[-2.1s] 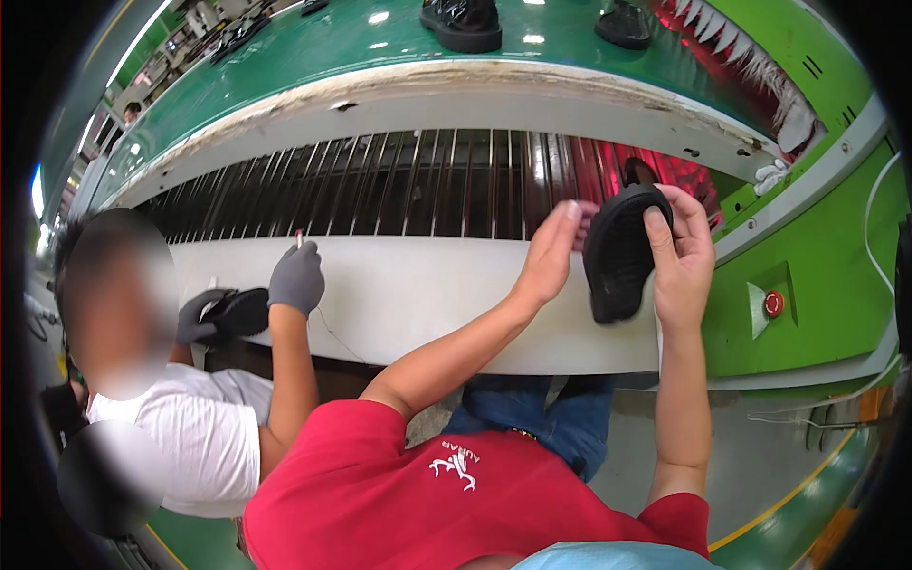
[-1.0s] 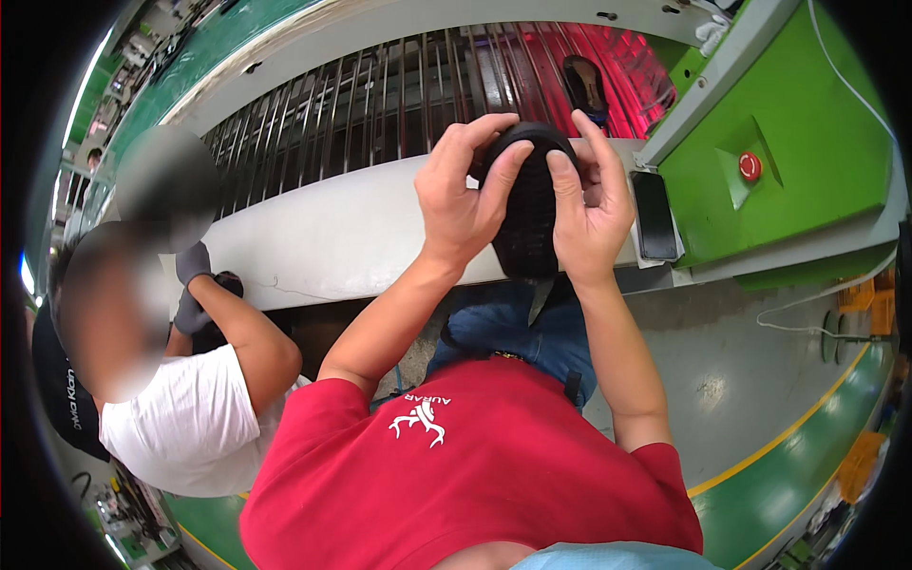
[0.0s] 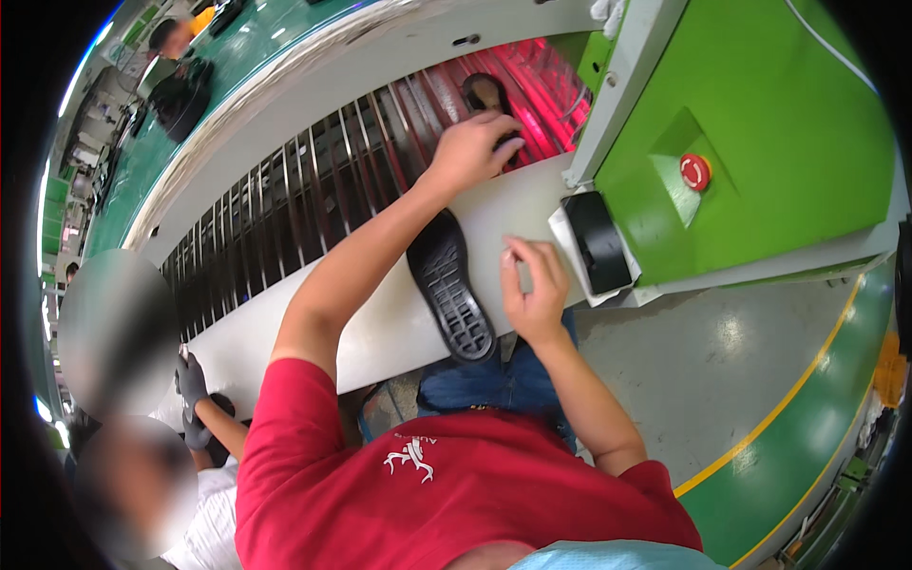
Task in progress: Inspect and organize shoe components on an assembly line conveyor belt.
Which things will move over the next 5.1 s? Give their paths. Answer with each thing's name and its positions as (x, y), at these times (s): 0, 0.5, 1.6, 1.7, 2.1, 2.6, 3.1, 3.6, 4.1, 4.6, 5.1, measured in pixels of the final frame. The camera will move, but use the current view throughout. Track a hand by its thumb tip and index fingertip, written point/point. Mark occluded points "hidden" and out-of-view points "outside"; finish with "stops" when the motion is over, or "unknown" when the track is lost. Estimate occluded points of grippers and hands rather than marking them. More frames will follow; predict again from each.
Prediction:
black rubber shoe sole: (450, 285) (450, 285) (450, 285) (450, 285) (450, 285) (450, 285) (446, 272) (396, 290) (378, 326) (354, 344) (353, 344)
glossy black shoe upper on green last: hidden hidden (487, 230) (496, 220) (497, 225) (516, 223) (528, 240) (504, 280) (488, 303) (457, 327) (454, 330)
left hand: (519, 144)/(517, 128) (596, 119)/(597, 99) (495, 322)/(416, 256) (488, 338)/(399, 259) (470, 339)/(431, 238) (470, 277)/(457, 217) (422, 185)/(419, 183) (425, 213)/(421, 171) (407, 247)/(405, 204) (458, 313)/(406, 229) (456, 309)/(399, 232)
right hand: (506, 258)/(509, 240) (496, 272)/(497, 258) (530, 253)/(478, 226) (545, 252)/(478, 218) (552, 249)/(477, 225) (549, 258)/(495, 232) (541, 290)/(540, 252) (494, 367)/(543, 296) (486, 385)/(526, 317) (479, 391)/(514, 321) (480, 390)/(509, 321)

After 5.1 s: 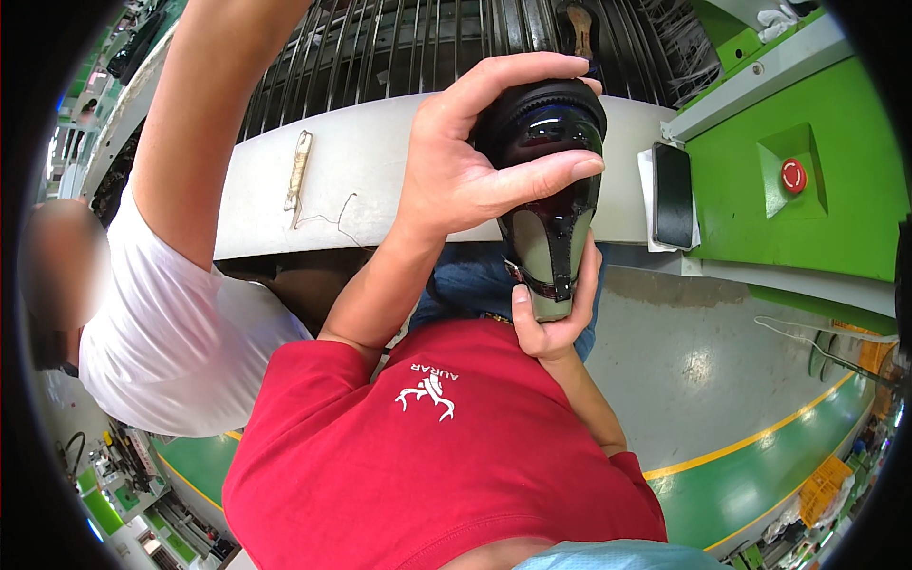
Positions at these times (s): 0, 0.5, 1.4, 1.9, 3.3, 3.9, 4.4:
black rubber shoe sole: (496, 135) (497, 139) (496, 138) (495, 141) (574, 163) (513, 164) (511, 157)
glossy black shoe upper on green last: (550, 204) (550, 205) (549, 208) (556, 215) (632, 188) (588, 175) (580, 156)
left hand: (594, 170)/(578, 64) (592, 169)/(577, 66) (592, 174)/(570, 65) (598, 184)/(583, 87) (575, 180)/(572, 137) (513, 95)/(529, 67) (508, 101)/(525, 83)
right hand: (523, 290)/(588, 227) (523, 290)/(587, 226) (522, 292)/(588, 229) (527, 294)/(594, 233) (615, 283)/(633, 224) (587, 283)/(611, 219) (570, 273)/(623, 197)

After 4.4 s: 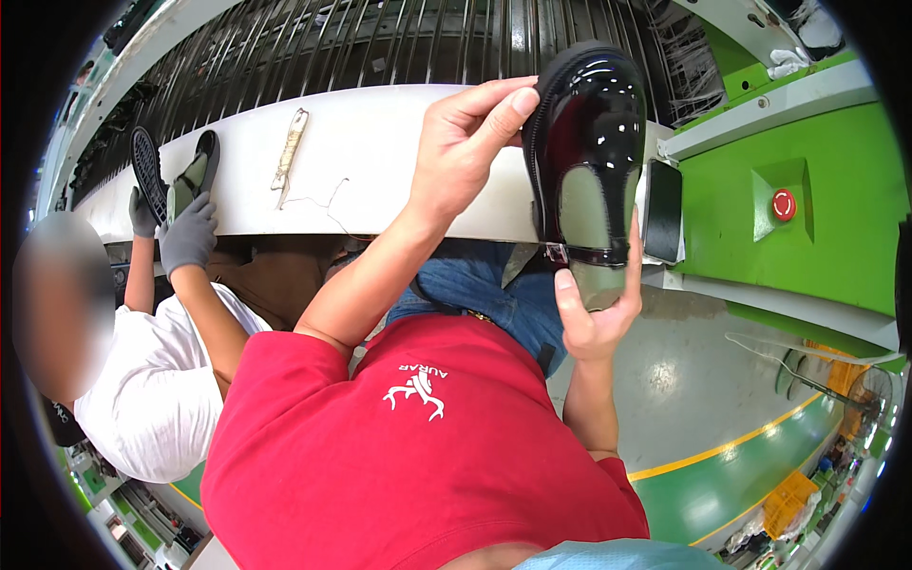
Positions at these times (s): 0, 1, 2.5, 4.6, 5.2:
black rubber shoe sole: (533, 157) (543, 210) (558, 200) (603, 133) (602, 140)
glossy black shoe upper on green last: (589, 164) (492, 238) (506, 224) (537, 113) (547, 123)
left hand: (528, 102)/(545, 87) (428, 124)/(495, 133) (479, 95)/(521, 112) (531, 158)/(523, 62) (537, 159)/(519, 81)
right hand: (564, 276)/(623, 207) (524, 182)/(534, 148) (556, 175)/(562, 151) (690, 91)/(584, 19) (647, 99)/(588, 62)

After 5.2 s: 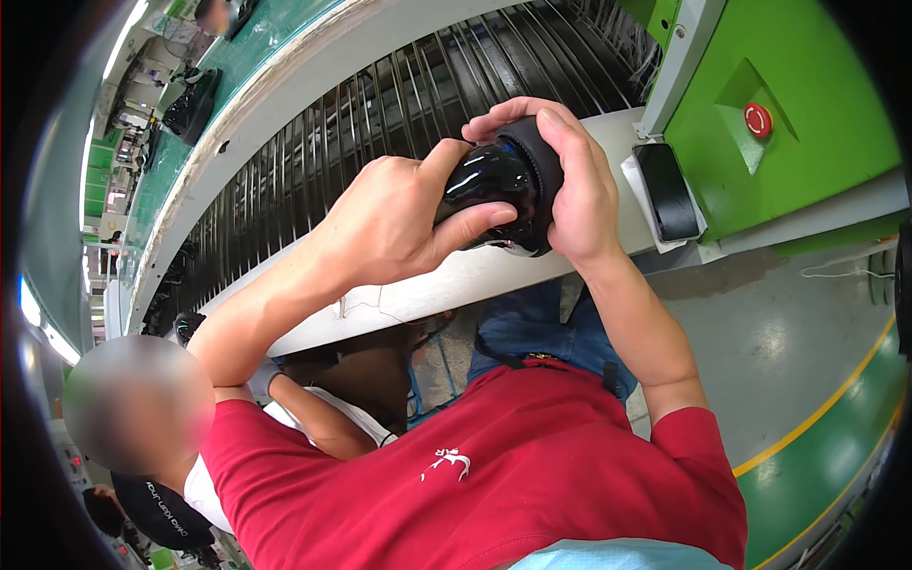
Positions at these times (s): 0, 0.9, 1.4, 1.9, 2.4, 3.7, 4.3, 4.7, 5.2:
black rubber shoe sole: (543, 174) (576, 213) (481, 263) (484, 291) (494, 297) (447, 230) (488, 245) (490, 248) (484, 252)
glossy black shoe upper on green last: (492, 185) (529, 231) (460, 229) (466, 266) (478, 269) (513, 213) (493, 218) (498, 217) (496, 225)
left hand: (496, 219)/(461, 159) (543, 261)/(508, 192) (400, 228)/(433, 202) (485, 314)/(448, 253) (483, 314)/(455, 256) (445, 257)/(411, 195) (470, 253)/(421, 198) (473, 260)/(420, 204) (479, 261)/(426, 209)
right hand: (556, 117)/(498, 115) (588, 194)/(530, 167) (519, 272)/(503, 188) (513, 285)/(499, 264) (520, 288)/(511, 228) (500, 313)/(536, 164) (523, 277)/(541, 167) (527, 242)/(539, 167) (524, 264)/(547, 168)

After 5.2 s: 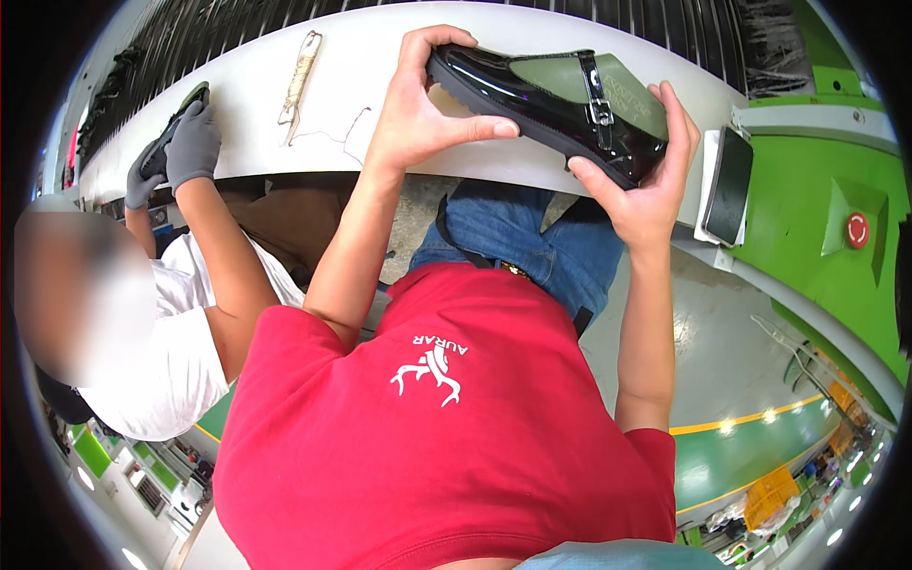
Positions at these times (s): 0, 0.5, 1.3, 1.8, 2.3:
black rubber shoe sole: (524, 125) (503, 131) (527, 74) outside hidden
glossy black shoe upper on green last: (559, 103) (554, 105) (586, 76) hidden hidden
left hand: (509, 132)/(469, 39) (492, 50)/outside outside (608, 2)/(613, 2) (631, 76)/(632, 64)
right hand: (567, 165)/(663, 86) (609, 139)/(628, 107) (564, 172)/(625, 125) (799, 151)/(812, 89) unknown

